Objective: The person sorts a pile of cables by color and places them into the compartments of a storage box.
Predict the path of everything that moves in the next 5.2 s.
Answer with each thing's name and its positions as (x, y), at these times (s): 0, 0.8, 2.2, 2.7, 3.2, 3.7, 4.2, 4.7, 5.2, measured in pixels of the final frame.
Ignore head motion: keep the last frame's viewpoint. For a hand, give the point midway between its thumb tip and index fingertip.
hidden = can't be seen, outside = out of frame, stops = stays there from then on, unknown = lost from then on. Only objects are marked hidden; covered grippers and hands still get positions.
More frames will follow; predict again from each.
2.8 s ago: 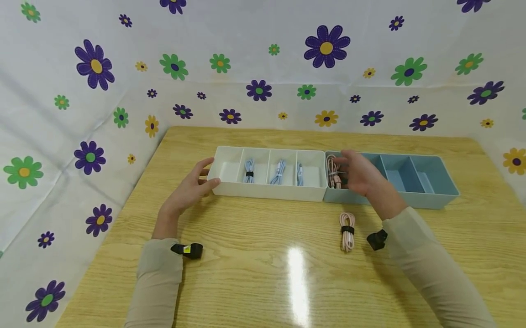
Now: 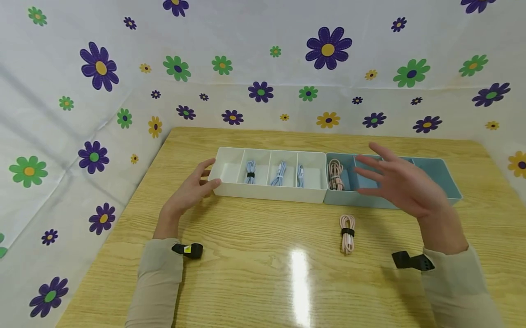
coiled pink cable with black strap: (348, 233) (348, 233) (348, 233) (348, 233) (348, 233) (348, 235) (348, 231) (345, 228) (345, 220)
right hand: (357, 151) (362, 165) (346, 200) (341, 208) (335, 217) (327, 229) (327, 227) (328, 224) (331, 212)

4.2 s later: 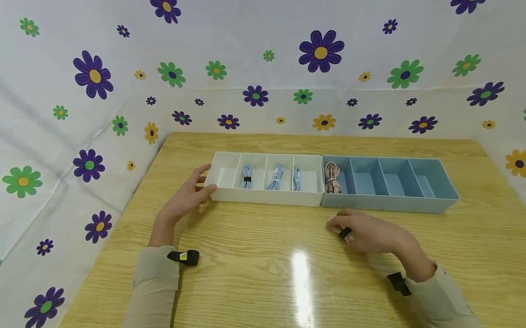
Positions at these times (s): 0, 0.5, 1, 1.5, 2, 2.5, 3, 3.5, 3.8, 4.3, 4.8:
coiled pink cable with black strap: (345, 233) (342, 231) (342, 222) (359, 201) (374, 169) (367, 166) (362, 170) (365, 170) (365, 171) (363, 174) (360, 178)
right hand: (324, 230) (325, 227) (327, 215) (347, 192) (363, 162) (356, 155) (348, 160) (349, 161) (348, 161) (348, 153) (343, 159)

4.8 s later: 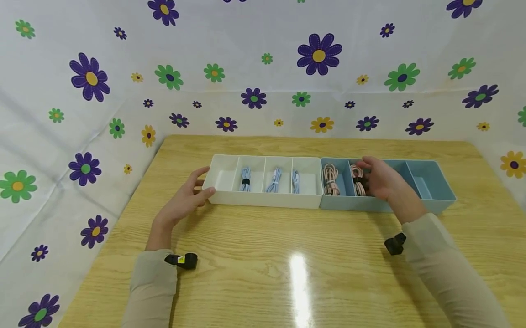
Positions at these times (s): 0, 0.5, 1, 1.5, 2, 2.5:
right hand: (341, 160) (341, 163) (342, 163) (345, 158) (346, 160) (355, 154)

